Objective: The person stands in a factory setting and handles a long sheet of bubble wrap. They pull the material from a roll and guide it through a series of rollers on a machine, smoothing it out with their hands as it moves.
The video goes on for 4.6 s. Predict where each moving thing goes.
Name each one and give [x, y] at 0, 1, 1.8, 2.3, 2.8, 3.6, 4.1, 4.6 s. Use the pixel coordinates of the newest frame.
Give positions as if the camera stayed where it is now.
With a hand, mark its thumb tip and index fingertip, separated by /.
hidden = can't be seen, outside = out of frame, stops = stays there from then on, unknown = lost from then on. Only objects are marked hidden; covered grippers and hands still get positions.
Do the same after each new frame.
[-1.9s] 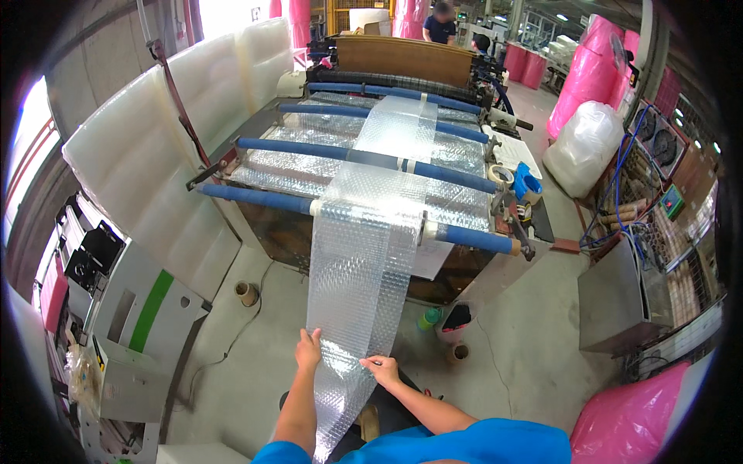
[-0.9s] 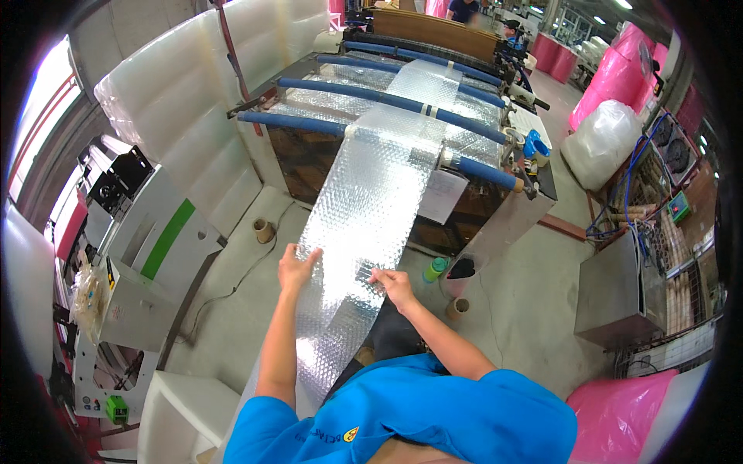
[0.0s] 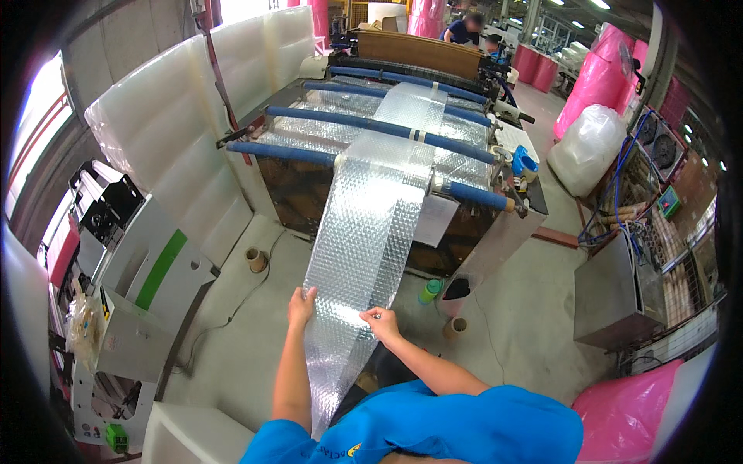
long clear bubble wrap sheet: [365, 244] [368, 237] [362, 234] [345, 265] [361, 256] [367, 236] [366, 238] [367, 226]
left hand: [315, 289]/[304, 291] [327, 290]/[316, 292] [338, 254]/[314, 249] [288, 289]/[279, 295] [307, 296]/[300, 304] [320, 292]/[312, 299] [322, 283]/[313, 289] [332, 224]/[320, 231]
right hand: [361, 315]/[365, 317] [367, 313]/[371, 314] [378, 270]/[378, 276] [368, 305]/[361, 307] [359, 321]/[362, 325] [363, 316]/[368, 320] [365, 307]/[369, 310] [383, 239]/[385, 243]

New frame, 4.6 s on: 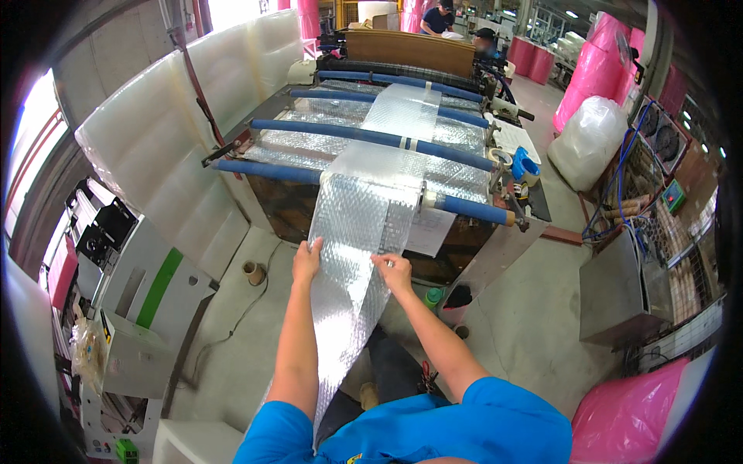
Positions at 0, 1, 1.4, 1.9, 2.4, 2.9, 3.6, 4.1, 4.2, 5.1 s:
long clear bubble wrap sheet: [358, 244] [337, 274] [352, 261] [360, 253] [362, 252] [356, 246] [334, 292] [347, 286] [350, 284] [354, 254]
left hand: [321, 242]/[311, 250] [275, 315]/[277, 325] [310, 324]/[295, 328] [326, 319]/[307, 319] [331, 307]/[314, 305] [334, 249]/[313, 248] [283, 306]/[277, 310] [299, 308]/[302, 311] stops
right hand: [375, 258]/[378, 261] [363, 329]/[356, 341] [360, 329]/[361, 336] [361, 327]/[368, 331] [365, 318]/[370, 321] [378, 252]/[383, 256] [360, 356]/[360, 350] outside outside [375, 332]/[374, 341]

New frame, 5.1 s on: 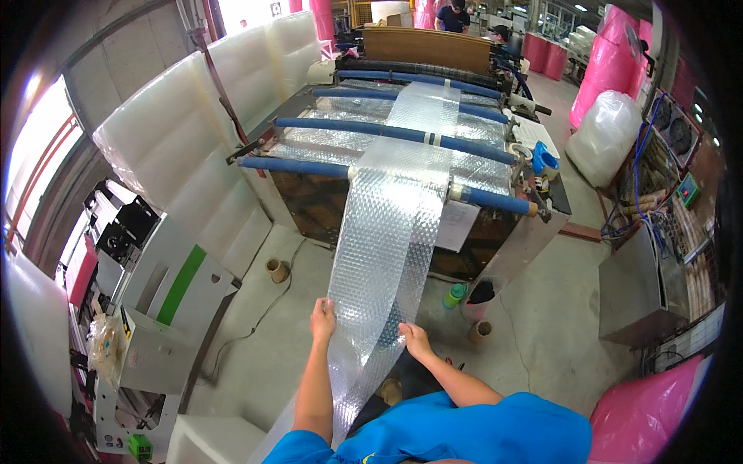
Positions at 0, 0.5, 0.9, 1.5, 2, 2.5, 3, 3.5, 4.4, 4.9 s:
long clear bubble wrap sheet: [382, 249] [388, 246] [387, 240] [372, 270] [378, 261] [382, 250] [388, 241] [390, 234] [379, 258] [378, 258]
left hand: [331, 302]/[330, 304] [341, 265]/[340, 269] [355, 246]/[340, 250] [332, 303]/[309, 302] [332, 302]/[315, 305] [338, 302]/[323, 307] [347, 302]/[334, 309] [356, 253]/[344, 261] [341, 299]/[316, 292] [329, 300]/[316, 298]
right hand: [401, 327]/[401, 336] [416, 286]/[413, 296] [420, 249]/[416, 260] [389, 319]/[391, 330] [393, 315]/[395, 326] [396, 315]/[398, 325] [399, 313]/[402, 325] [413, 265]/[412, 274] [392, 322]/[395, 330] [390, 326]/[391, 336]

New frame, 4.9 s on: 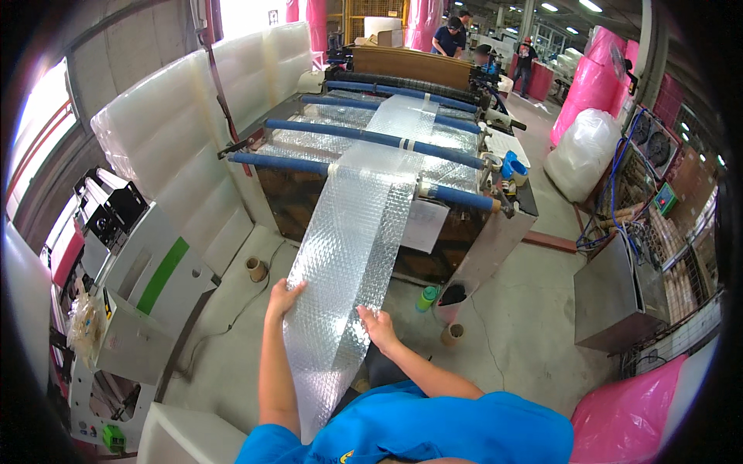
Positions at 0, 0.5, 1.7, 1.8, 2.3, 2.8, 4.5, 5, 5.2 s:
long clear bubble wrap sheet: [351, 246] [361, 240] [364, 233] [363, 235] [355, 249] [342, 254] [361, 237] [357, 243] [353, 244]
left hand: [304, 284]/[292, 284] [323, 294]/[306, 302] [339, 226]/[321, 231] [340, 227]/[321, 232] [314, 305]/[294, 306] [265, 286]/[265, 301] [314, 261]/[315, 269] [324, 284]/[305, 285] [313, 295]/[294, 294]
right hand: [360, 309]/[361, 320] [368, 308]/[372, 318] [387, 246]/[385, 256] [388, 248]/[385, 257] [369, 303]/[372, 312] [365, 296]/[364, 310] [387, 264]/[385, 274] [370, 290]/[370, 298] [363, 302]/[363, 312]

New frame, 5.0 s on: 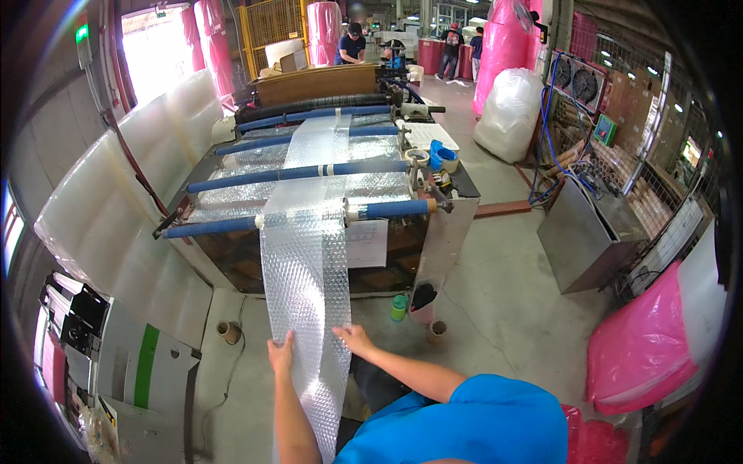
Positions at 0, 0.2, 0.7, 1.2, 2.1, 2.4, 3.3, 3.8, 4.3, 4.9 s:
long clear bubble wrap sheet: [308, 284] [304, 286] [295, 297] [311, 282] [314, 283] [307, 281] [290, 311] [303, 296] [301, 289] [304, 287]
left hand: [291, 333]/[275, 339] [284, 348]/[267, 352] [247, 352]/[251, 360] [279, 346]/[279, 352] [281, 337]/[286, 345] [268, 299]/[272, 306] [254, 340]/[247, 343] [264, 342]/[261, 351] [280, 343]/[273, 345] [284, 343]/[278, 344]
right hand: [336, 326]/[339, 332] [334, 340]/[337, 348] [327, 348]/[335, 359] [343, 338]/[349, 342] [345, 329]/[352, 339] [339, 286]/[344, 295] [334, 344]/[341, 355] [340, 342]/[348, 353] [341, 340]/[345, 343] [341, 339]/[346, 343]

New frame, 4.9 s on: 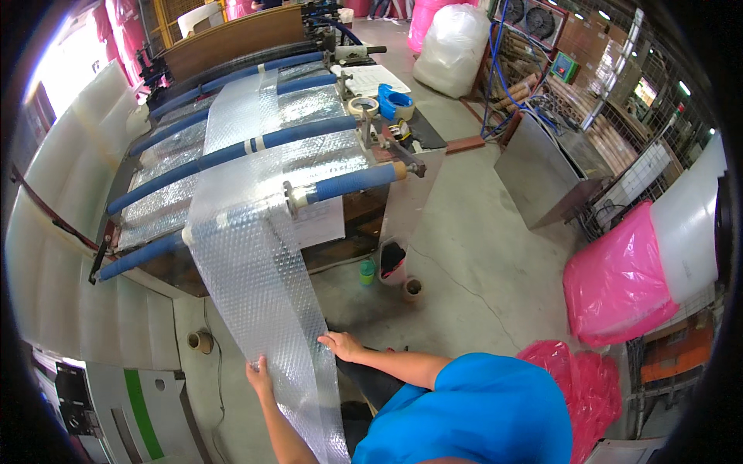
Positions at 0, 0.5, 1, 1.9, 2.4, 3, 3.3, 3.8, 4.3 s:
long clear bubble wrap sheet: [262, 288] [261, 288] [272, 302] [258, 306] [253, 305] [266, 286] [253, 284] [252, 273] [261, 308]
left hand: [261, 357]/[255, 357] [236, 310]/[223, 314] [279, 370]/[253, 375] [245, 383]/[248, 388] [247, 383]/[253, 391] [263, 373]/[264, 378] [242, 337]/[242, 341] [231, 309]/[220, 314] [250, 390]/[240, 391]
right hand: [320, 338]/[325, 338] [302, 282]/[306, 291] [321, 340]/[328, 344] [483, 447]/[467, 446] outside [325, 366]/[328, 370] [307, 330]/[309, 334] [280, 287]/[286, 295] [317, 380]/[321, 379]

